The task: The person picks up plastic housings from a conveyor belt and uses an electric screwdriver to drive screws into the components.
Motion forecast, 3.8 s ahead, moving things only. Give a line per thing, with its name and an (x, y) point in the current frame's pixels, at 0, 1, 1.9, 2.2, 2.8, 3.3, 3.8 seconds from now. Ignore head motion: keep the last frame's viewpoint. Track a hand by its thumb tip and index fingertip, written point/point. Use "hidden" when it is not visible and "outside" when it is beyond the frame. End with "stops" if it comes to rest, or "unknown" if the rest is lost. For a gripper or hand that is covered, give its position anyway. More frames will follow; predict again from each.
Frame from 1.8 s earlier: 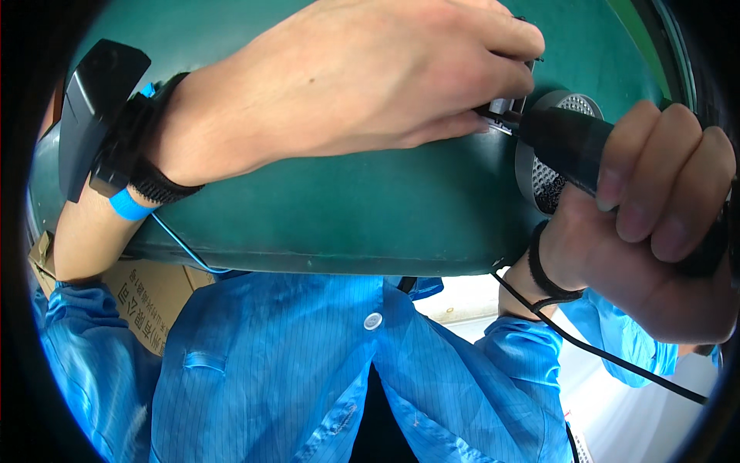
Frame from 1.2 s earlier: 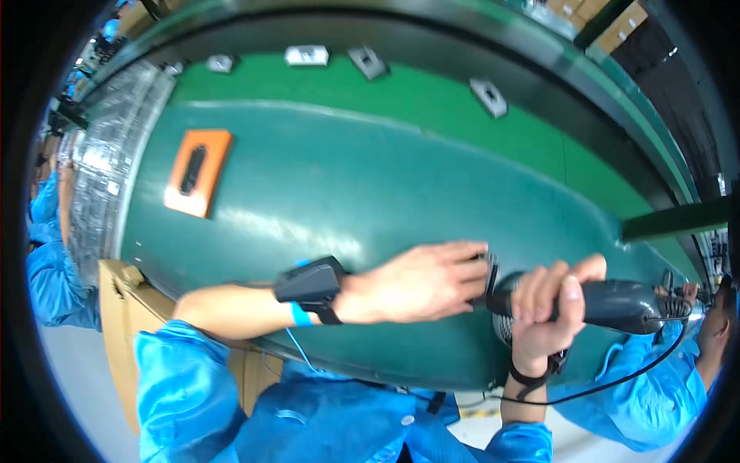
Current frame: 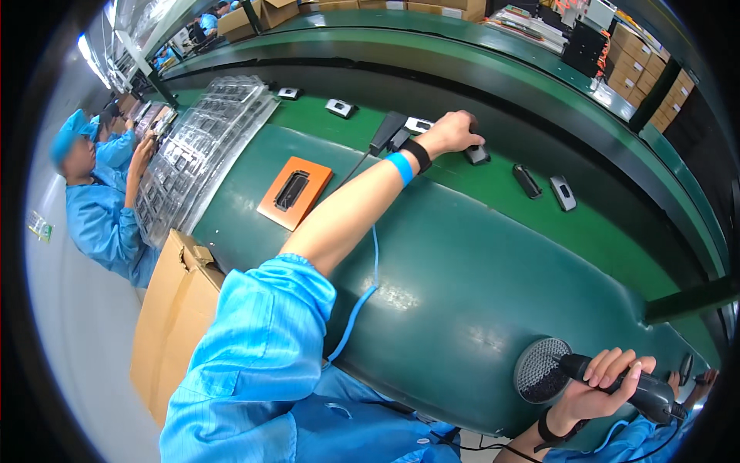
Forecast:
black electric screwdriver: (619, 382) (584, 356) (587, 359) (561, 352) (560, 351) (556, 351) (576, 363)
black and silver plastic housing: (474, 147) (477, 336) (497, 341) (499, 337) (499, 336) (499, 335) (500, 345)
left hand: (480, 142)/(471, 126) (455, 344)/(476, 335) (467, 368)/(477, 357) (470, 371)/(480, 358) stops
right hand: (638, 365)/(631, 368) (636, 356)/(619, 343) (640, 357)/(619, 354) (612, 352)/(591, 346) (610, 350)/(590, 343) (607, 350)/(587, 339) (629, 360)/(612, 345)

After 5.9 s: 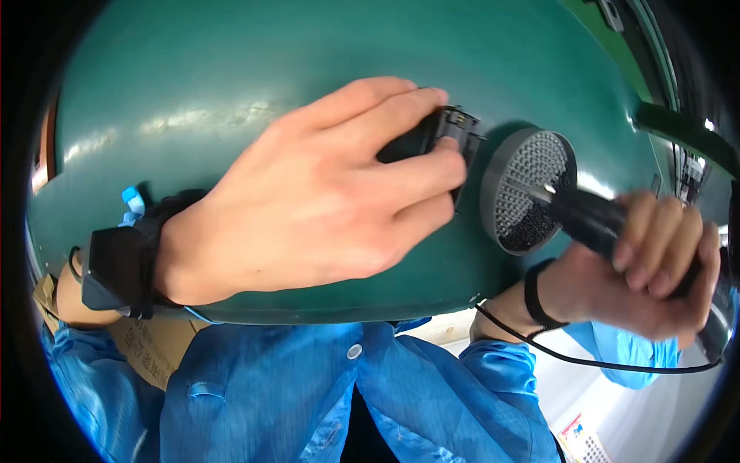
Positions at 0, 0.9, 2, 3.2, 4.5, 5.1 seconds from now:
black electric screwdriver: (624, 235) (575, 262) (654, 324) (621, 285) (636, 276) (643, 343)
black and silver plastic housing: (451, 153) (459, 149) (425, 169) (427, 141) (418, 137) (400, 126)
left hand: (395, 212)/(416, 178) (399, 210)/(417, 188) (426, 222)/(450, 186) (388, 217)/(427, 174) (404, 199)/(453, 106) unknown
right hand: (710, 275)/(695, 262) (690, 329)/(686, 275) (705, 333)/(696, 318) (708, 341)/(707, 319) (558, 232)/(581, 222) (605, 405)/(591, 393)

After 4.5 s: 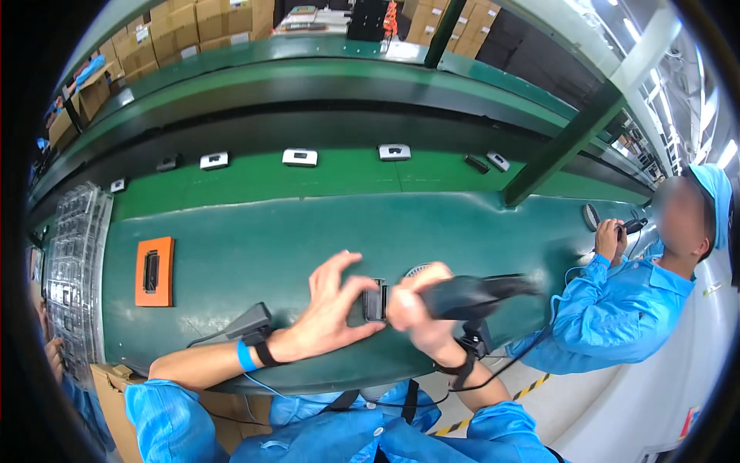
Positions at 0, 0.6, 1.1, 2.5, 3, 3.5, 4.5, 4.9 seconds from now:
black electric screwdriver: (462, 297) (514, 319) (556, 335) (515, 316) (515, 315) (520, 308) (549, 337) (538, 329)
black and gray plastic housing: (168, 163) (168, 163) (168, 163) (199, 158) (225, 229) (221, 241) stops
black and silver plastic housing: (118, 185) (118, 185) (118, 185) (118, 185) (118, 185) (118, 185) (228, 132) (204, 146)
black and silver plastic housing: hidden hidden hidden hidden hidden (113, 185) (113, 185) (184, 148)
left hand: (373, 322)/(372, 285) (82, 229)/(51, 192) (78, 170)/(66, 105) (215, 158)/(191, 148) (245, 237)/(229, 207) (174, 177)/(152, 167) (246, 138)/(233, 120) (199, 147)/(186, 140)
right hand: (398, 300)/(412, 295) (531, 366)/(523, 370) (506, 342)/(505, 344) (542, 294)/(536, 302) (544, 291)/(536, 299) (574, 288)/(566, 285) (583, 314)/(573, 322) (577, 308)/(566, 312)

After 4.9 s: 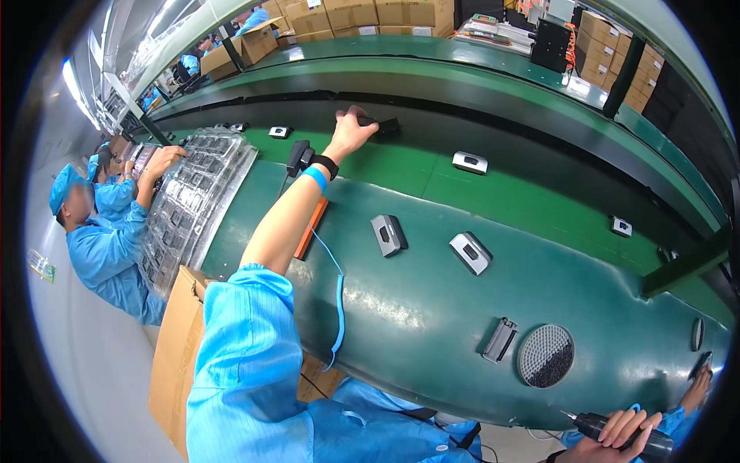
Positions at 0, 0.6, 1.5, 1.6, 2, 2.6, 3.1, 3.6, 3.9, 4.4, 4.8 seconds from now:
black electric screwdriver: (619, 434) (610, 415) (632, 403) (641, 395) (593, 338) (570, 325) (570, 329) (586, 326) (548, 313) (542, 311) (539, 314)
black and silver plastic housing: (386, 126) (372, 124) (279, 188) (268, 196) stops
black and silver plastic housing: (361, 119) (347, 117) (239, 217) stops
left hand: (377, 124)/(362, 112) (368, 135)/(357, 122) (286, 161)/(278, 134) (375, 212)/(383, 181) (468, 356)/(487, 338) (468, 353)/(486, 337) (470, 352)/(486, 339) (475, 352)/(487, 341) stops
right hand: (653, 429)/(644, 429) (656, 408)/(643, 413) (673, 406)/(670, 393) (684, 404)/(682, 386) (643, 329)/(630, 324) (620, 309)/(601, 302) (620, 311)/(598, 304) (631, 303)/(607, 297) (593, 298)/(567, 290) (585, 294)/(558, 286) (589, 300)/(562, 286)

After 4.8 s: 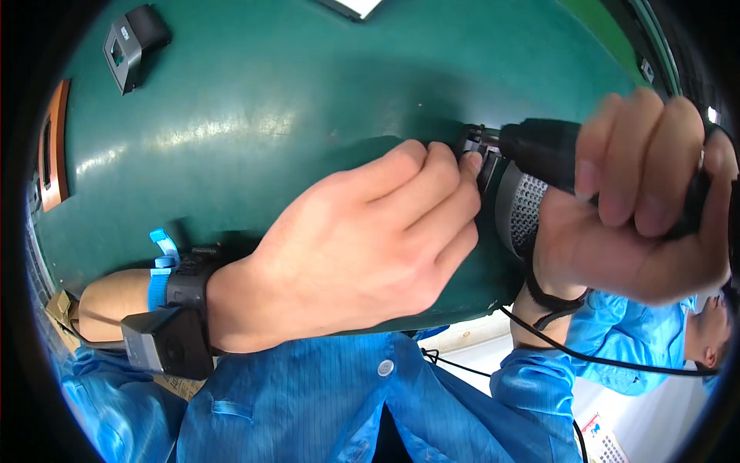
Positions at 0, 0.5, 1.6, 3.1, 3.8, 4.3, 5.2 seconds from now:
black electric screwdriver: (590, 162) (645, 213) (643, 207) (600, 223) (635, 253) (636, 252) (603, 262)
black and silver plastic housing: (480, 166) (471, 177) (475, 161) (481, 159) (490, 185) (491, 186) (480, 163)
left hand: (424, 217)/(444, 194) (417, 229)/(464, 188) (417, 213)/(464, 164) (443, 208)/(456, 185) (449, 243)/(462, 224) (448, 246)/(455, 230) (433, 227)/(475, 168)
right hand: (704, 195)/(691, 147) (721, 251)/(722, 226) (726, 238)/(703, 230) (705, 214)/(683, 198) (717, 245)/(706, 226) (720, 253)/(706, 238) (700, 315)/(701, 269)

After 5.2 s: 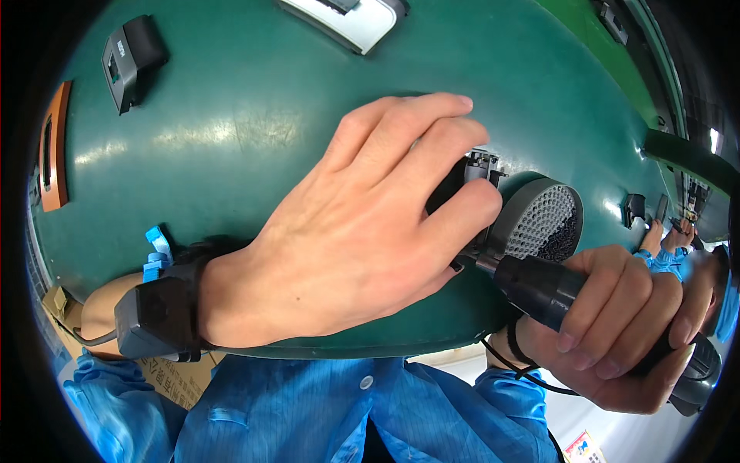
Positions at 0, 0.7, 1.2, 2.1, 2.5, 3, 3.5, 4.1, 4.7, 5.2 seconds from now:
black electric screwdriver: (584, 310) (559, 341) (685, 384) (693, 332) (700, 339) (664, 289) (666, 254) (617, 218) stops
black and silver plastic housing: (472, 199) (482, 201) (496, 191) hidden hidden hidden hidden hidden hidden hidden
black and silver plastic housing: (345, 16) (345, 16) (345, 16) (345, 16) (345, 16) (345, 16) outside outside stops
left hand: (422, 260)/(465, 208) (430, 239)/(482, 194) (471, 234)/(539, 138) unknown
right hand: (675, 369)/(683, 323) (625, 450)/(650, 389) unknown

